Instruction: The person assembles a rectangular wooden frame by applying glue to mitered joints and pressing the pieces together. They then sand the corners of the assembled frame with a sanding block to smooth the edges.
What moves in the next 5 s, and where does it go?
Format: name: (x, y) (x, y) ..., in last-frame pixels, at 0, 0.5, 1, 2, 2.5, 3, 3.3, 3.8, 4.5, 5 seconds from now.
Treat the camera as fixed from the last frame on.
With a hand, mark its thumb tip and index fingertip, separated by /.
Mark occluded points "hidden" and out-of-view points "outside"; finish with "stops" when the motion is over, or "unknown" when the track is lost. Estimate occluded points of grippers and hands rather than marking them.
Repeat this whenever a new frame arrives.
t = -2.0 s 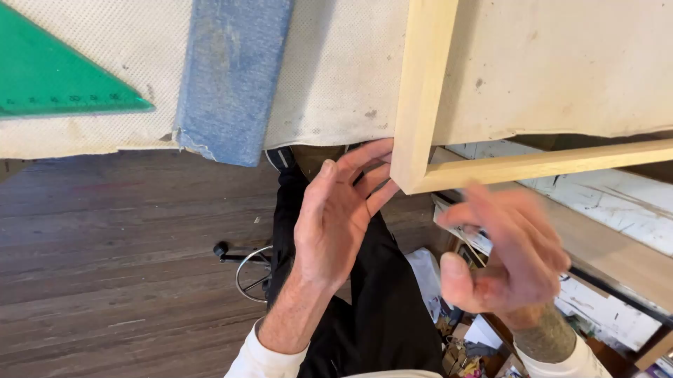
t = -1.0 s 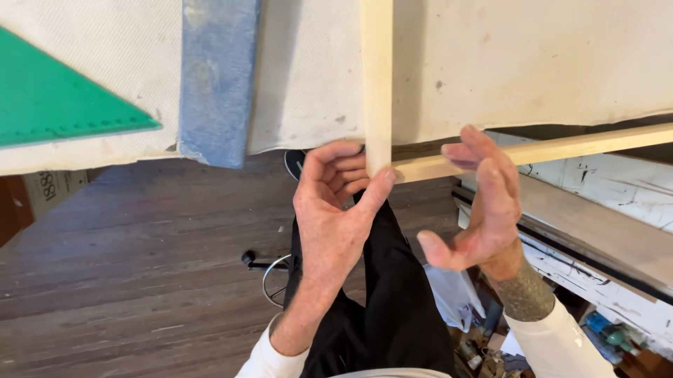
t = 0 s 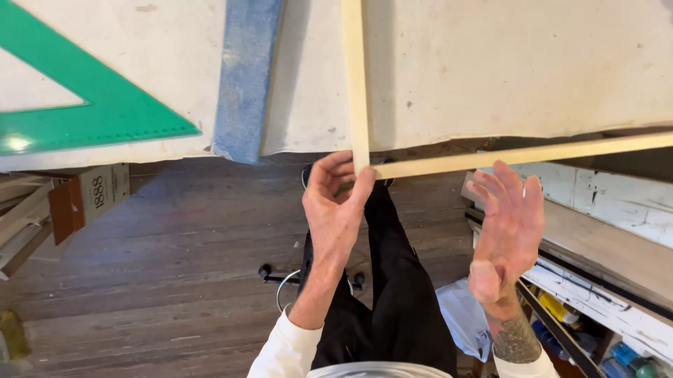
rectangular wooden frame: (363, 142) (363, 142) (527, 151) hidden hidden hidden outside outside outside outside
left hand: (375, 171)/(350, 158) (318, 211)/(322, 230) (672, 192)/outside unknown
right hand: (466, 261)/(537, 179) (609, 303)/(558, 190) outside unknown

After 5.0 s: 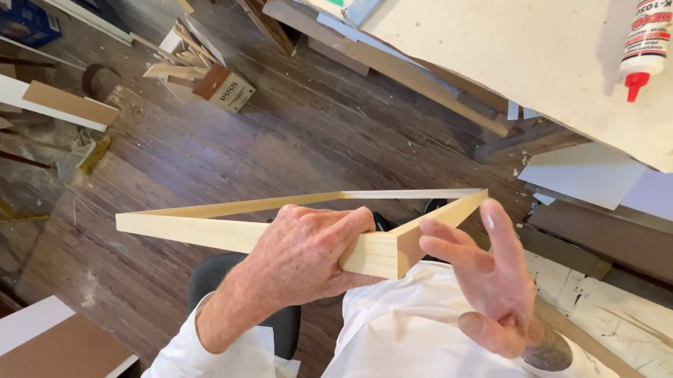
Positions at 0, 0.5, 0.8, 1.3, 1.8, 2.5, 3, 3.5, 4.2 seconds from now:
rectangular wooden frame: (373, 254) (371, 263) (373, 271) (384, 273) (387, 272) (387, 262) (389, 262) (385, 258) (390, 264)
left hand: (391, 280)/(356, 240) (391, 289)/(354, 249) (397, 297)/(358, 258) (408, 303)/(364, 261) (409, 301)/(370, 256) (411, 290)/(370, 248) (409, 293)/(372, 244) (407, 290)/(369, 244) (408, 293)/(373, 248)
right hand: (461, 317)/(494, 210) (452, 340)/(443, 269) (435, 350)/(399, 280) (500, 354)/(427, 277) outside/(435, 336) (507, 359)/(418, 273) (558, 361)/(445, 285) (471, 339)/(417, 253) outside/(428, 306)

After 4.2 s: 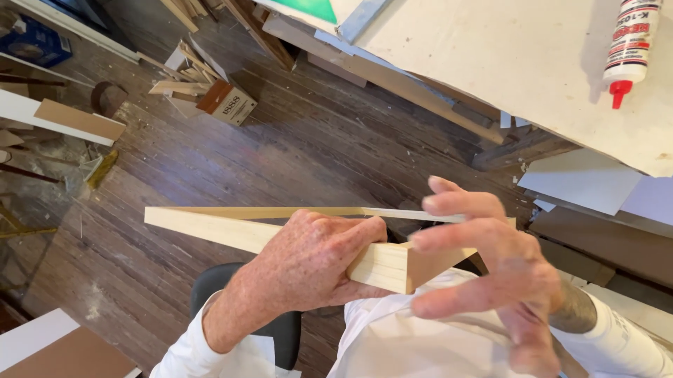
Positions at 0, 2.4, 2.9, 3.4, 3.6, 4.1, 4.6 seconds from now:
rectangular wooden frame: (381, 266) (431, 189) (449, 238) (467, 222) (505, 202) (561, 145) (570, 136)
white glue bottle with red nozzle: (631, 45) (631, 45) (631, 45) (631, 45) (631, 45) (659, 11) outside
right hand: (539, 366)/(414, 303) outside (595, 304)/outside (446, 238)/(549, 151) (656, 131)/outside (635, 19)/outside outside

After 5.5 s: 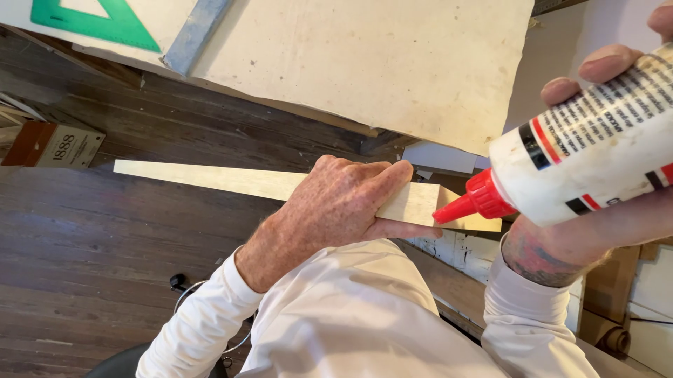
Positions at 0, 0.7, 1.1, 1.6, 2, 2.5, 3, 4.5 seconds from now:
rectangular wooden frame: (412, 204) (424, 211) (429, 213) (417, 212) (396, 203) (379, 190) (374, 208) (372, 217)
white glue bottle with red nozzle: (589, 147) (614, 168) (628, 181) outside (414, 22) (403, 29) stops
left hand: (434, 238)/(380, 191) (449, 247)/(392, 199) (453, 246)/(401, 200) (441, 240)/(390, 204) (412, 225)/(369, 195) (395, 215)/(355, 181) (401, 230)/(357, 191) (398, 243)/(342, 205)
right hand: outside/(646, 56) outside/(668, 88) outside outside (400, 38)/outside (396, 53)/(397, 25) (491, 213)/(395, 188) (448, 348)/(412, 224)

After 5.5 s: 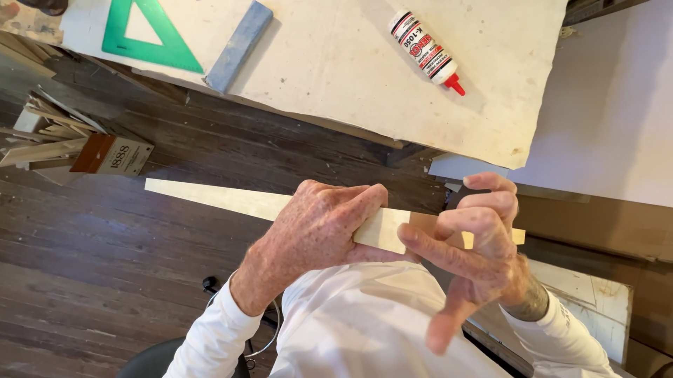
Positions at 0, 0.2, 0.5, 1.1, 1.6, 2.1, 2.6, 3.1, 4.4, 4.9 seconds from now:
rectangular wooden frame: (383, 229) (383, 227) (376, 234) (380, 229) (375, 238) (388, 237) (387, 237) (383, 231) (263, 225) (290, 270)
left hand: (409, 257)/(360, 218) (409, 255)/(361, 214) (408, 262)/(367, 217) (406, 259)/(362, 217) (414, 270)/(365, 224) (416, 267)/(363, 227) (415, 268)/(362, 226) (408, 256)/(355, 220) outside (93, 258)/(25, 224)
right hand: (444, 362)/(406, 235) (475, 371)/(435, 240) (497, 348)/(399, 230) (448, 368)/(400, 238) (501, 369)/(398, 240) (542, 376)/(439, 246) (485, 359)/(441, 225) outside/(501, 287) (461, 228)/(554, 108) (336, 295)/(417, 177)

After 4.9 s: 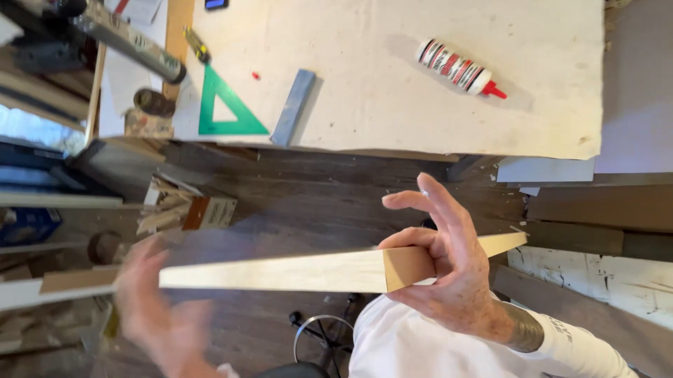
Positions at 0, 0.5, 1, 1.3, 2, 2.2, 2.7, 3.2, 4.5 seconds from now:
rectangular wooden frame: (336, 271) (393, 259) (392, 249) (387, 255) (393, 267) (397, 266) (399, 257) (392, 258) (392, 254)
left hand: (203, 276)/(164, 255) (410, 284)/(356, 248) (407, 277)/(356, 243) (405, 281)/(348, 249) (416, 294)/(358, 255) (421, 299)/(363, 254) (422, 278)/(361, 249) (413, 281)/(356, 246) (418, 278)/(356, 246)
right hand: (379, 291)/(429, 182) (467, 328)/(528, 176) (490, 349)/(470, 228) (473, 365)/(428, 241) (555, 374)/(423, 261) outside/(441, 296) outside/(453, 261) outside/(449, 260) outside/(426, 265)

